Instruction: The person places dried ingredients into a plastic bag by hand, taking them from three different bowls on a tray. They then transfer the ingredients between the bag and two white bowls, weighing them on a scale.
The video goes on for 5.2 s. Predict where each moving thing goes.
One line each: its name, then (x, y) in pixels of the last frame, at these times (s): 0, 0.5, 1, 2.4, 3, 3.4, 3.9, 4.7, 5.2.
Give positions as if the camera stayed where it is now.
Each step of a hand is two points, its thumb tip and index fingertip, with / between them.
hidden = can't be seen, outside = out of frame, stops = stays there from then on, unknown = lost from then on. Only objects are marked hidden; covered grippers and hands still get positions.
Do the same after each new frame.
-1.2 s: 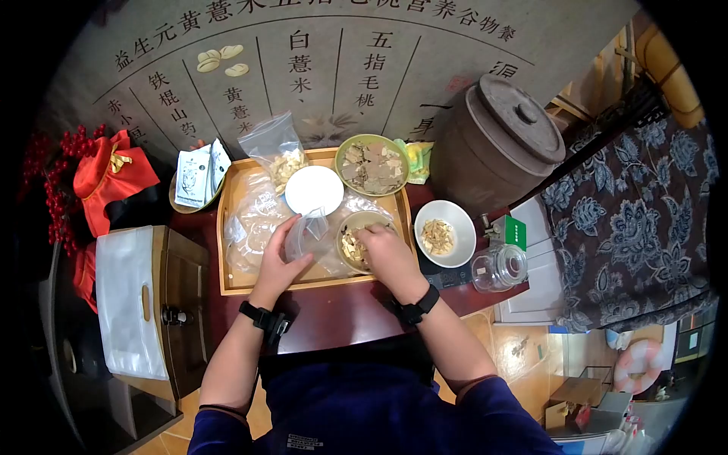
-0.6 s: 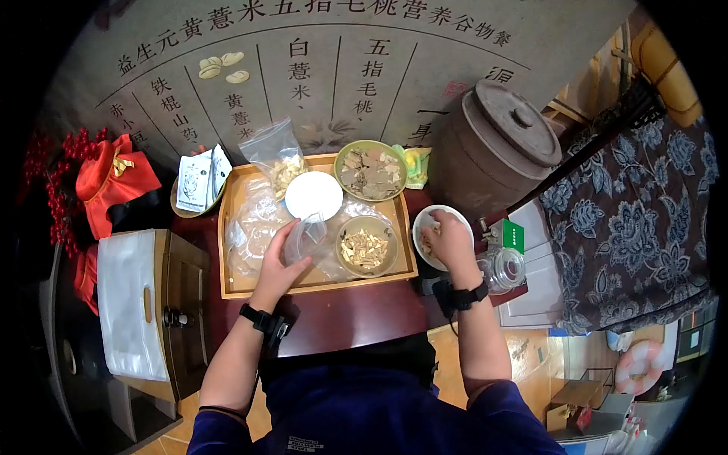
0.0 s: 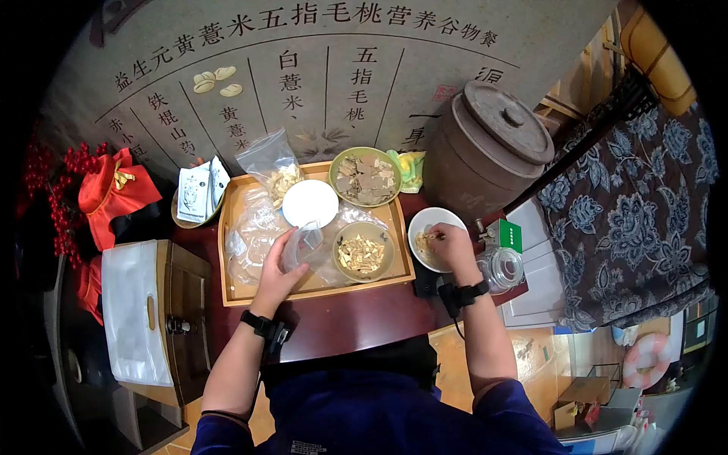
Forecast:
clear plastic container: (301, 248) (313, 254) (305, 253) (313, 257) (311, 252) (310, 252) (314, 257) (310, 252) (309, 251)
handful of dried root slices: (432, 238) (348, 233) (313, 235) hidden hidden hidden hidden hidden hidden
left hand: (308, 265)/(297, 227) (318, 275)/(308, 230) (316, 271)/(301, 227) (321, 279)/(305, 237) (318, 272)/(302, 233) (317, 271)/(302, 233) (318, 276)/(305, 236) (316, 272)/(302, 234) (317, 270)/(301, 232)
right hand: (430, 237)/(431, 229) (337, 242)/(335, 233) (307, 240)/(304, 230) (350, 256)/(341, 251) (419, 243)/(421, 231) (428, 246)/(425, 238) (356, 243)/(354, 230) (438, 248)/(438, 237) (417, 249)/(416, 242)

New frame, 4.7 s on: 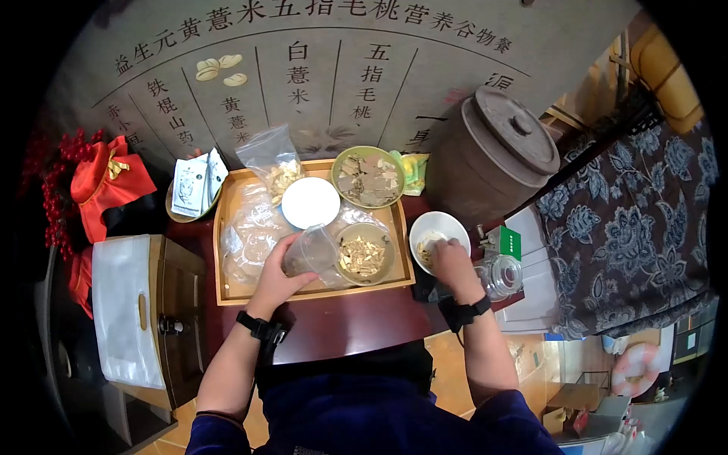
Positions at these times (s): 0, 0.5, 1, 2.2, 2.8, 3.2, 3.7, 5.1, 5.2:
right hand: (438, 252)/(438, 241) (418, 253)/(417, 245) (425, 242)/(429, 239) (427, 249)/(420, 236) (419, 257)/(417, 251) (424, 249)/(424, 246) (321, 249)/(318, 243) (421, 256)/(415, 251) (417, 257)/(415, 254)

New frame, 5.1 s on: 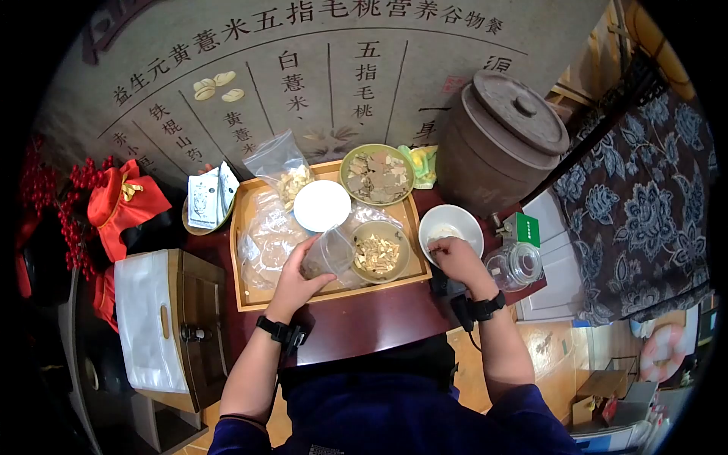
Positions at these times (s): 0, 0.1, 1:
right hand: (436, 249)/(430, 245) (431, 251)/(429, 248) (423, 239)/(425, 235)

